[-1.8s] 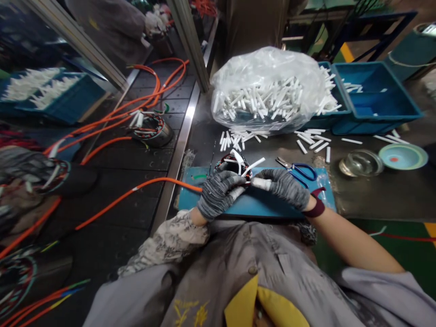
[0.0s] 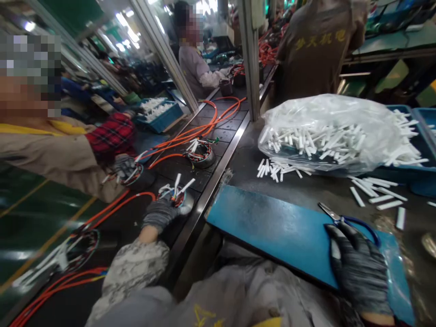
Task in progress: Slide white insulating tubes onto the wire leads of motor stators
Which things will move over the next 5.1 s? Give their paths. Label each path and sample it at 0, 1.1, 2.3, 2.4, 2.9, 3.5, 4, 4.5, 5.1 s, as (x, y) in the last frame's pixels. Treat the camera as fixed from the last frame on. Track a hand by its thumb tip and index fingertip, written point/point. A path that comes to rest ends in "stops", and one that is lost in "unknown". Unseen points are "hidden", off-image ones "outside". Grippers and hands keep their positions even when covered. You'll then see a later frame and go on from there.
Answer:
motor stator with orange cable: hidden (173, 179) (159, 189) (158, 188) (152, 188) stops
motor stator with orange cable: (200, 153) (211, 171) (208, 186) (209, 186) (237, 222) (247, 218) (257, 225) (255, 227) (261, 225)
right hand: (333, 240)/(329, 226) (338, 238)/(339, 226) (213, 192)/(215, 178) (219, 196)/(219, 183) (259, 233)/(246, 210) (264, 223)/(256, 196) (268, 222)/(267, 212) (257, 218)/(254, 212) (274, 221)/(270, 214)

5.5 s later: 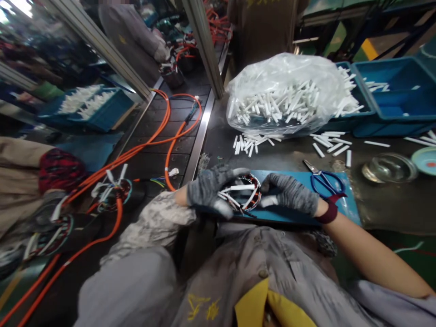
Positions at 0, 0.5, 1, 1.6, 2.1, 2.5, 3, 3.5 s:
motor stator with orange cable: (243, 193) (234, 179) stops
white insulating tube: hidden hidden (261, 176) (255, 174) (250, 181) (254, 178) stops
white insulating tube: hidden hidden hidden hidden hidden hidden (255, 141) (264, 184)
left hand: (239, 214)/(250, 174) (246, 190)/(230, 163) (220, 200)/(225, 188) (219, 203)/(226, 187) (228, 199)/(236, 185) (232, 197)/(234, 186) (231, 197)/(240, 188) (232, 198)/(238, 189)
right hand: (256, 201)/(261, 191) (267, 149)/(269, 144) (265, 176)/(262, 173) (253, 182)/(249, 178) (251, 169)/(254, 183) (257, 149)/(255, 149) (259, 143)/(255, 140) (264, 187)/(262, 181)

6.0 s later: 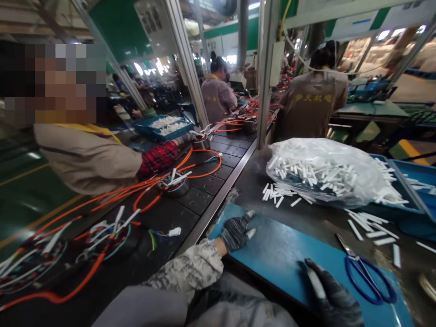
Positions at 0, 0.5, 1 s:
right hand: (313, 284)/(301, 266) (310, 284)/(307, 264) (308, 272)/(308, 259)

